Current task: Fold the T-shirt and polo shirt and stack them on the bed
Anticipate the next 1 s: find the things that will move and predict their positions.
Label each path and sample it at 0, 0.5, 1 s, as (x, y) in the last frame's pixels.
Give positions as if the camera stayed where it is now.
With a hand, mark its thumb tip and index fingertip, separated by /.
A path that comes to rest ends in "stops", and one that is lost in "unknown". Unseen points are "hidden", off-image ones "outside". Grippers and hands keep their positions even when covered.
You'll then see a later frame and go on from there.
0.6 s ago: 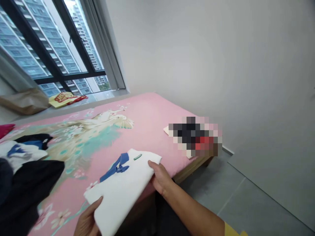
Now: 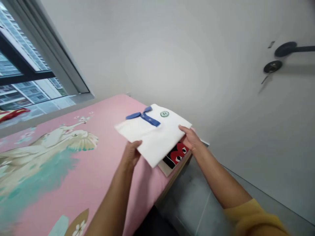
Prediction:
folded white polo shirt with blue collar: (154, 132) (167, 139) (167, 141)
left hand: (144, 144)/(141, 136) (163, 153)/(161, 154) (169, 163)/(165, 166)
right hand: (178, 128)/(178, 124) (186, 136)/(187, 137) (191, 136)/(195, 131)

